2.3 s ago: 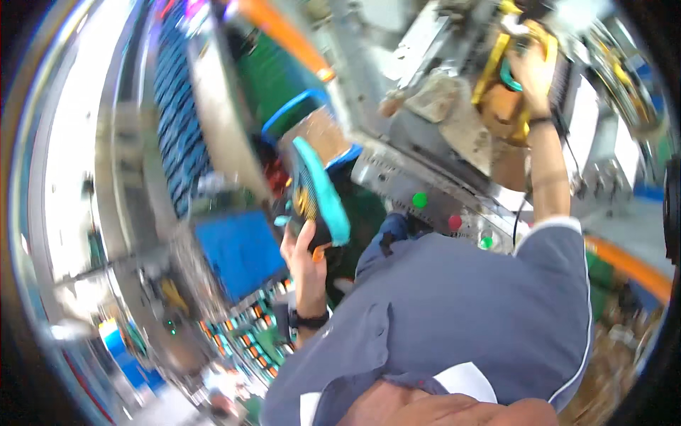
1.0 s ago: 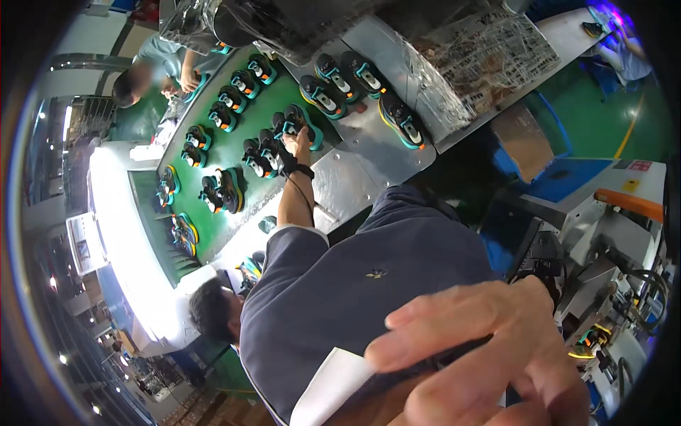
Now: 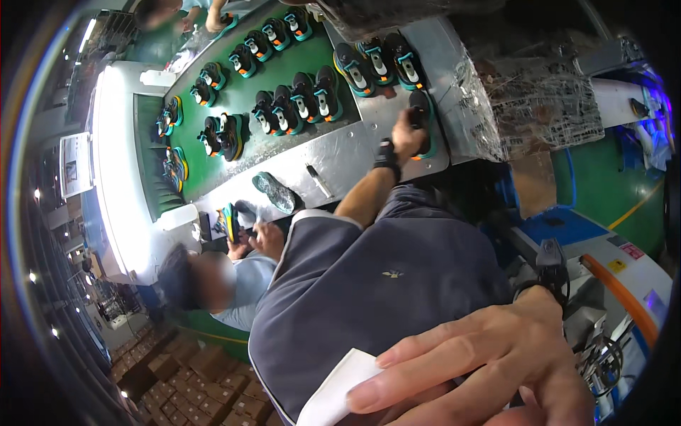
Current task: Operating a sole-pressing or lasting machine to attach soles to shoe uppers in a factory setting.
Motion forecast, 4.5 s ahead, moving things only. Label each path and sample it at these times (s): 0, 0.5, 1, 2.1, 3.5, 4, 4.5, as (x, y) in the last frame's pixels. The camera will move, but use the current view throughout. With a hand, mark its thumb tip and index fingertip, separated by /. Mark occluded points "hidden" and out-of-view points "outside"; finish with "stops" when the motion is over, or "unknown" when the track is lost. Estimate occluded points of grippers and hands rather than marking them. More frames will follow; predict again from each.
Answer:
black and teal sneaker: (420, 122) (342, 94) (333, 83) (334, 84) (334, 84) (340, 84) (309, 94)
left hand: (422, 129)/(413, 111) (337, 101)/(320, 90) (328, 75)/(316, 69) (328, 78)/(316, 72) (337, 84)/(334, 65) (347, 77)/(339, 63) (345, 81)/(332, 61)

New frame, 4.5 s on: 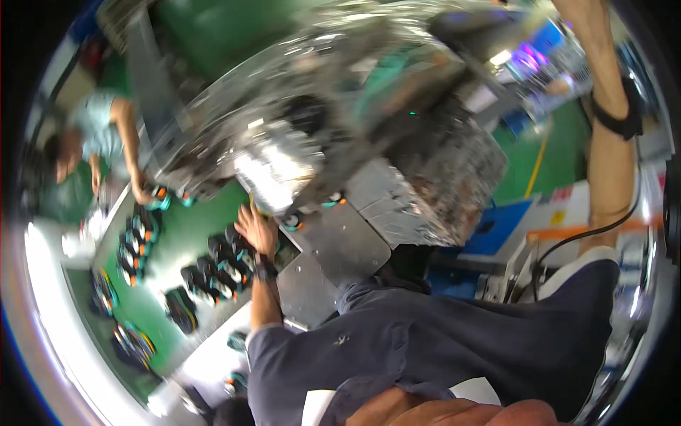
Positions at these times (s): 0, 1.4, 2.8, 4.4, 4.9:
black and teal sneaker: hidden (545, 335) (501, 301) (204, 161) hidden
black and teal sneaker: hidden (525, 403) (550, 334) hidden hidden
left hand: (270, 217)/(251, 202) (540, 342)/(545, 327) (499, 307)/(494, 299) (213, 168)/(198, 167) (283, 221)/(272, 214)

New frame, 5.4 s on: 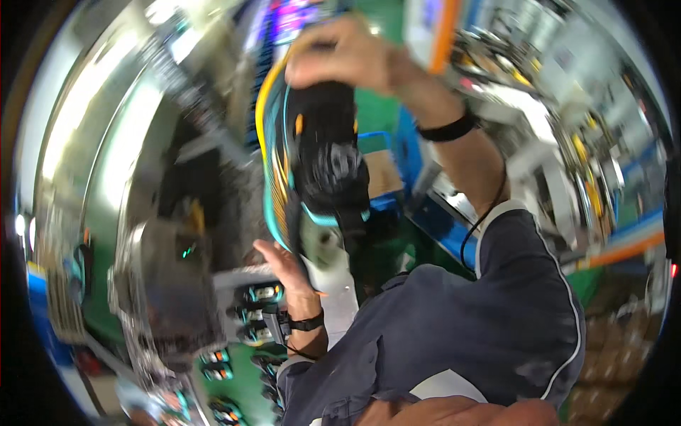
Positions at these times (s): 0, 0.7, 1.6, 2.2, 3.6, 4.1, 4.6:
black and teal sneaker: hidden (577, 149) (541, 141) (469, 164) (271, 354) stops
black and teal sneaker: (314, 149) (551, 189) (558, 151) (543, 135) hidden hidden hidden
left hand: (257, 244)/(301, 200) (552, 175)/(543, 160) (530, 152)/(526, 152) (454, 189)/(445, 184) (280, 346)/(273, 358) stops
right hand: (285, 85)/(274, 75) (555, 199)/(558, 192) (566, 146)/(571, 151) (530, 142)/(532, 134) (137, 143)/(142, 135) unknown

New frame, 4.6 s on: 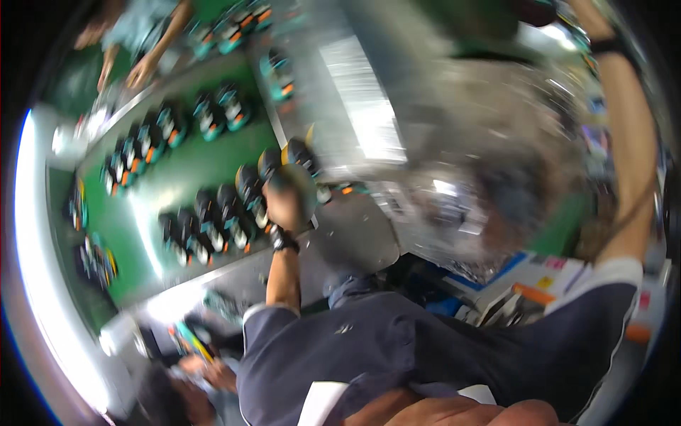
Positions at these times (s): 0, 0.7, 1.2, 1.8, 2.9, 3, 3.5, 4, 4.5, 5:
black and teal sneaker: hidden hidden (495, 425) (492, 382) (509, 359) (509, 362) (500, 360) (495, 369) (492, 386) (481, 377)
black and teal sneaker: (537, 11) (581, 385) (490, 413) outside (498, 393) stops
left hand: (290, 188)/(266, 182) (520, 352)/(557, 310) (488, 405)/(489, 398) (481, 381)/(494, 372) (506, 338)/(504, 332) (507, 343)/(505, 336) (496, 342)/(495, 339) (496, 351)/(493, 345) (493, 369)/(492, 363) (461, 369)/(468, 355)
right hand: outside (568, 357)/(592, 375) (482, 415)/(489, 415) outside (480, 357)/(479, 359) (467, 343)/(466, 345) (450, 327)/(454, 325) (452, 327)/(455, 321) (478, 372)/(483, 359) (462, 364)/(466, 354)

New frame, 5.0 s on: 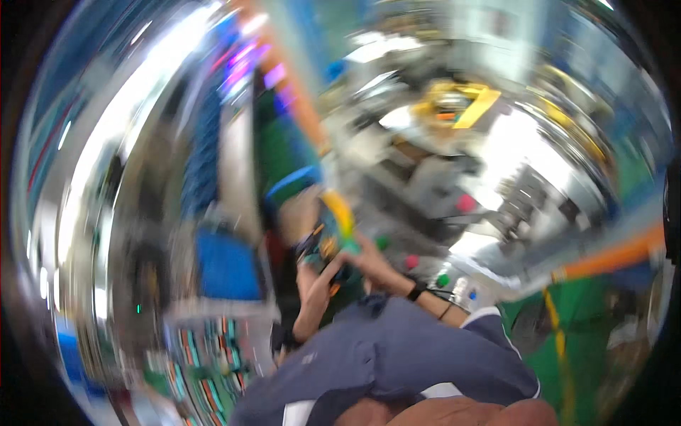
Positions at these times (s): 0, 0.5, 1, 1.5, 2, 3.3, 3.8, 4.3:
black and teal sneaker: (332, 236) (265, 342) (215, 382) (198, 380) (191, 379) stops
black and teal sneaker: hidden hidden hidden (96, 202) (90, 232) (288, 213) (499, 211) (547, 191)
left hand: (341, 260)/(330, 246) (277, 341)/(276, 336) (221, 381)/(222, 380) (201, 378)/(203, 387) (213, 369)/(212, 374) (277, 221)/(296, 208) (458, 137)/(449, 133) (468, 133)/(464, 131)
right hand: (342, 254)/(342, 240) (293, 322)/(278, 318) (109, 225)/(103, 216) (89, 203)/(89, 189) (86, 232)/(85, 227) (310, 191)/(320, 170) (503, 221)/(520, 208) (551, 184)/(564, 183)

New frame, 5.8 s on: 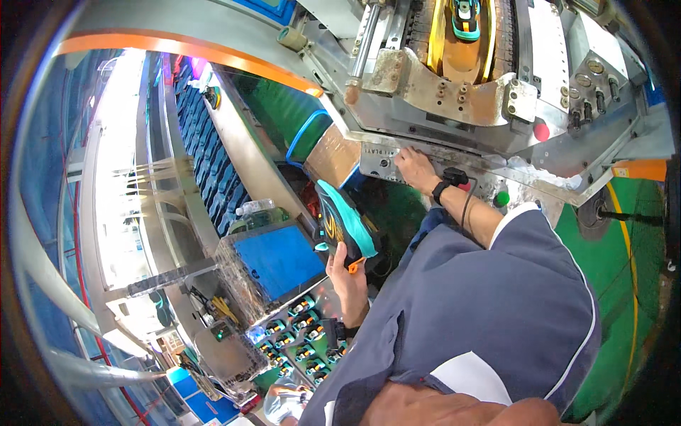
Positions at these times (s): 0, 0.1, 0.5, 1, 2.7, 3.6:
black and teal sneaker: (343, 224) (341, 229) (337, 263) (354, 318) (332, 340) hidden
left hand: (336, 245)/(342, 239) (336, 250)/(343, 243) (344, 279)/(342, 270) (355, 319)/(359, 317) (335, 335)/(337, 343) (267, 306)/(258, 273)
right hand: (403, 165)/(400, 161) (402, 164)/(400, 161) (402, 159)/(405, 159) (406, 145)/(408, 140) (178, 338)/(175, 342) (248, 289)/(223, 257)

